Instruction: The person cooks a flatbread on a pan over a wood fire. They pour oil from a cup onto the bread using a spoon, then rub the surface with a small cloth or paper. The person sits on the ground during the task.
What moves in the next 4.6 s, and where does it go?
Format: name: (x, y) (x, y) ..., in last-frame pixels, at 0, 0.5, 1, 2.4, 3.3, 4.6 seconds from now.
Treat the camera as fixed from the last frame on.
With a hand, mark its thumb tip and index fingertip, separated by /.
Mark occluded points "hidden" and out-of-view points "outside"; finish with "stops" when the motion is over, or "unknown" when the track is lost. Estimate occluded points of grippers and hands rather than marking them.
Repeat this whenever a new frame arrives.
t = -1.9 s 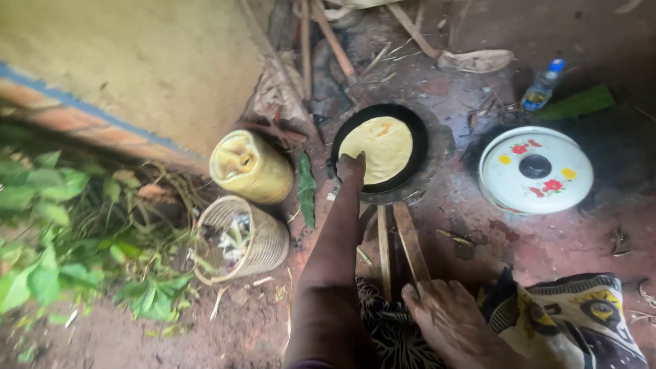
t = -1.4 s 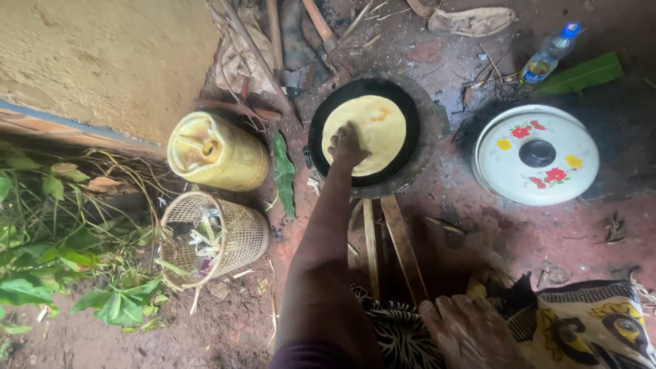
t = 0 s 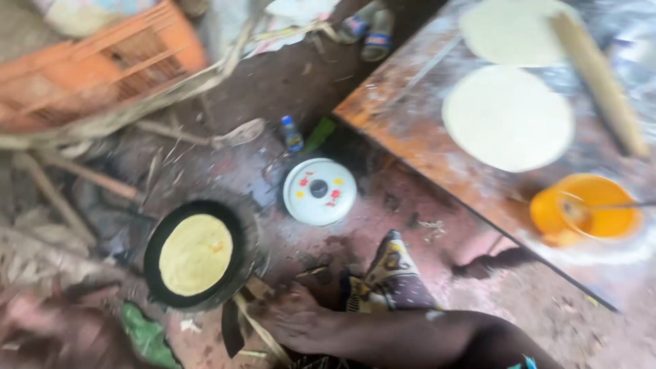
small crumpled blue and white paper: hidden hidden (215, 282) (235, 241) (239, 252) (241, 263)
left hand: (40, 289)/(48, 295) (299, 206)/(290, 184) (216, 289)/(214, 279) (155, 280)/(155, 280) (307, 302)/(284, 318) (287, 299)/(273, 305)
right hand: (262, 313)/(260, 315) (211, 264)/(209, 255) (211, 283)/(222, 276) (240, 239)/(229, 234) (245, 251)/(235, 243) (249, 261)/(242, 259)

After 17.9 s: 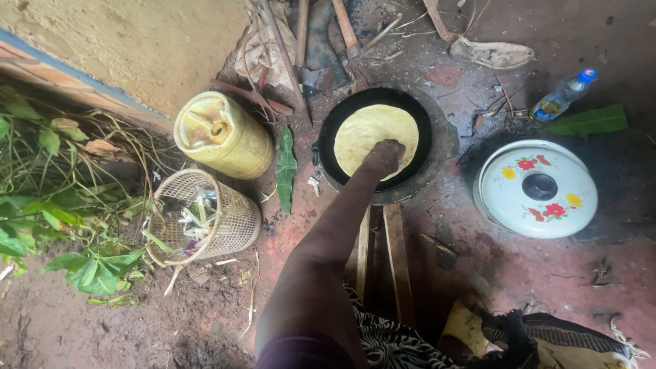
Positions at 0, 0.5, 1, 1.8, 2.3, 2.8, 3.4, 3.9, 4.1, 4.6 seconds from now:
round yellowish flatbread with brown spots: (375, 140) (377, 145) (380, 167) stops
small crumpled blue and white paper: hidden (394, 121) (409, 108) (405, 238) (429, 237) (439, 236) (423, 216) (412, 212) (421, 215) (407, 217)
left hand: (398, 160)/(400, 158) (393, 111)/(393, 114) (398, 102)/(395, 102) (405, 225)/(399, 223) (430, 244)/(441, 221) (432, 251)/(446, 248) (412, 208)/(412, 203) (404, 198)/(399, 198) (419, 211)/(414, 199) (402, 203)/(404, 202)

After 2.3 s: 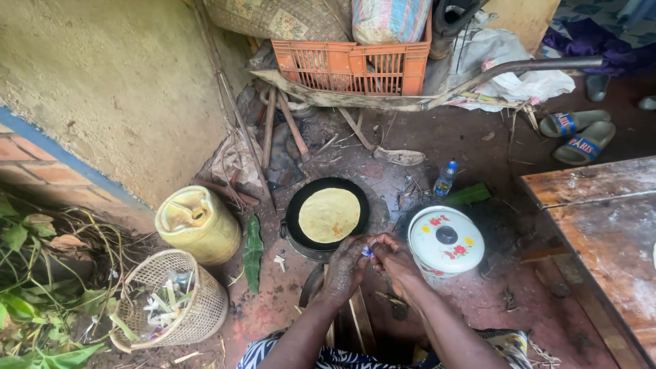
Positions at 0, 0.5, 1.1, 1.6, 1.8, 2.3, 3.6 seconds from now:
small crumpled blue and white paper: (367, 252) (374, 251) (362, 243) (354, 241) (360, 241) (352, 246) (364, 246)
left hand: (368, 252)/(371, 238) (368, 254)/(375, 248) (354, 238)/(354, 236) (348, 234)/(345, 235) (359, 240)/(355, 233) (348, 238)/(349, 237) (359, 242)/(355, 243)
right hand: (370, 241)/(371, 248) (377, 245)/(379, 244) (370, 244)/(372, 249) (354, 253)/(359, 242) (363, 243)/(364, 244) (360, 252)/(362, 258) (363, 249)/(370, 252)

